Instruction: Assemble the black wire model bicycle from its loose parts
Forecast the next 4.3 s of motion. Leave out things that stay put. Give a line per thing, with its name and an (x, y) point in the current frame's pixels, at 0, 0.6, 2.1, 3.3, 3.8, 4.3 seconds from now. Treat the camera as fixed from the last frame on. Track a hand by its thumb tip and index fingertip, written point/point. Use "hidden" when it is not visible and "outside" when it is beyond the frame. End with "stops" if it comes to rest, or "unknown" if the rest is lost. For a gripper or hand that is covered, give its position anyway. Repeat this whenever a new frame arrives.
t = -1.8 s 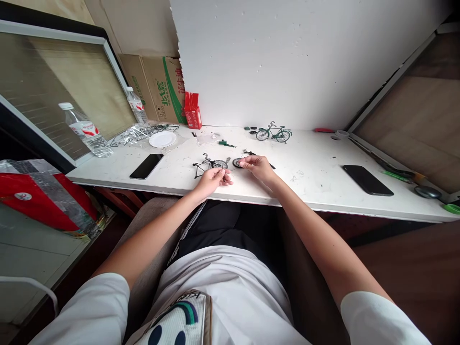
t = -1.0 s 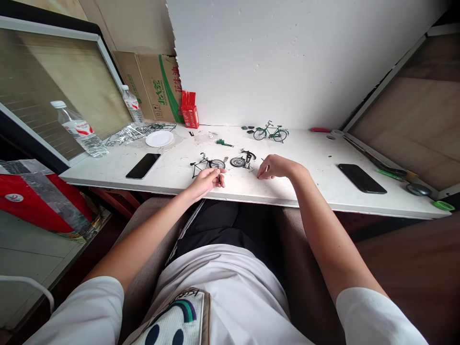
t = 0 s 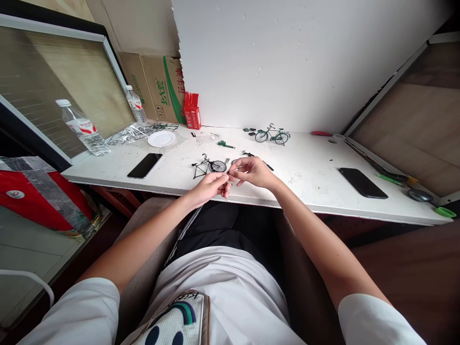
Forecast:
small black screwdriver: (270, 167) (270, 167) (270, 167) (270, 167) (270, 167) (260, 159)
right hand: (231, 174)/(230, 173) (231, 175)/(230, 175) (236, 180)/(232, 177) (230, 176)/(227, 174) (229, 174)/(226, 175) (256, 157)/(258, 160)

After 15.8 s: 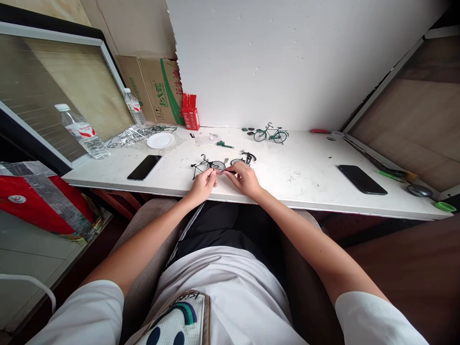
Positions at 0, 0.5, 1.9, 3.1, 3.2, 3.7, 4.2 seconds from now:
left hand: (217, 171)/(220, 178) (218, 173)/(223, 178) (219, 174)/(222, 180) (220, 168)/(219, 168) (220, 168)/(219, 168) (220, 170)/(219, 169) (203, 170)/(194, 171)
right hand: (225, 173)/(226, 175) (227, 171)/(231, 179) (227, 171)/(229, 178) (222, 170)/(237, 169) stops

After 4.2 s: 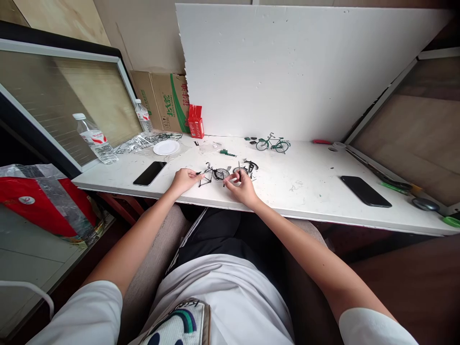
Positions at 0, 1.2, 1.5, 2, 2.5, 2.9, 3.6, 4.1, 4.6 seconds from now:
black model bicycle frame with wheel: (212, 173) (221, 174) (221, 174) (220, 174) (219, 173) (221, 174) (222, 175) (222, 175) (218, 172)
left hand: (206, 177)/(197, 178) (223, 181)/(218, 179) (223, 182)/(220, 180) (223, 182)/(218, 178) (222, 182)/(217, 178) (223, 183)/(218, 179) (224, 184)/(220, 180) (223, 184)/(219, 180) (221, 180)/(216, 177)
right hand: (225, 179)/(239, 180) (221, 186)/(233, 182) (220, 186)/(233, 183) (220, 186)/(233, 183) (221, 187)/(233, 183) (221, 189)/(232, 183) (221, 190)/(232, 183) (219, 189)/(231, 183) (234, 172)/(231, 178)

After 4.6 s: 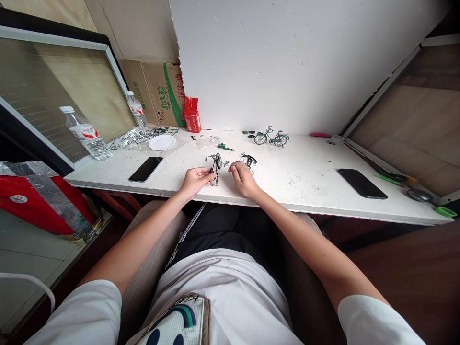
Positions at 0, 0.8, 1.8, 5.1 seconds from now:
small black screwdriver: (229, 170) (226, 172) (226, 173) (388, 176)
right hand: (232, 166)/(229, 173) (227, 172)/(225, 172) (227, 172)/(226, 175) (363, 185)/(381, 182)

